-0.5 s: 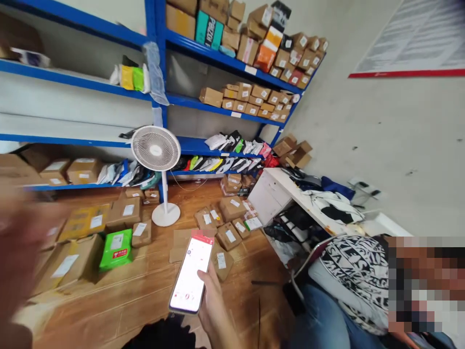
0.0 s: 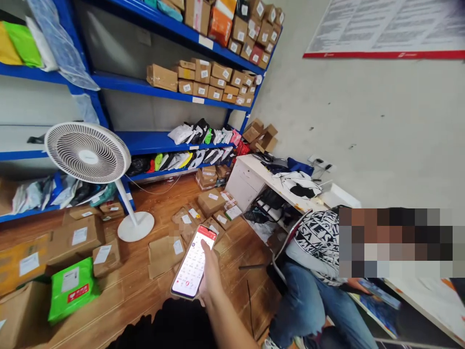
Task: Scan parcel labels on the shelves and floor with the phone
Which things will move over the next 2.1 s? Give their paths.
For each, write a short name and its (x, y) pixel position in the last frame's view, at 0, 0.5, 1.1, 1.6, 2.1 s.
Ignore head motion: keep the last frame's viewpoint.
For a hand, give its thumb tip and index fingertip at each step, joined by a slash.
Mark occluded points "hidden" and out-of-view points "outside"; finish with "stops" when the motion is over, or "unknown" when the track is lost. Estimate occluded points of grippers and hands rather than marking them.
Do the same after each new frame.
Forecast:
smartphone: (195, 262) (202, 249) (203, 239) stops
right hand: (200, 239)/(199, 247) (204, 242)/(205, 233) (205, 233)/(205, 221) (209, 239)/(203, 219) (212, 243)/(204, 221)

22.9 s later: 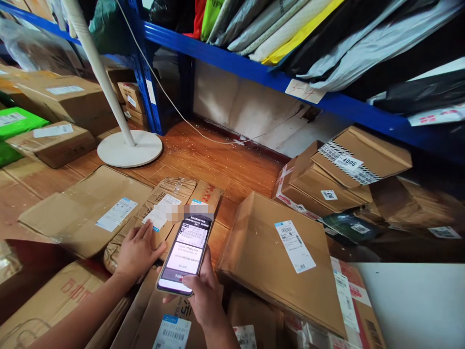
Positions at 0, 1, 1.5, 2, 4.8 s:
smartphone: (185, 254) (192, 261) (183, 275) (161, 283) (159, 237)
long narrow cardboard box with yellow sticker: (203, 208) (203, 208) (207, 218) (212, 228) (204, 225)
right hand: (182, 276)/(198, 235) (190, 289)/(205, 240) (183, 324)/(191, 251) (164, 336)/(172, 252) (148, 255)/(170, 222)

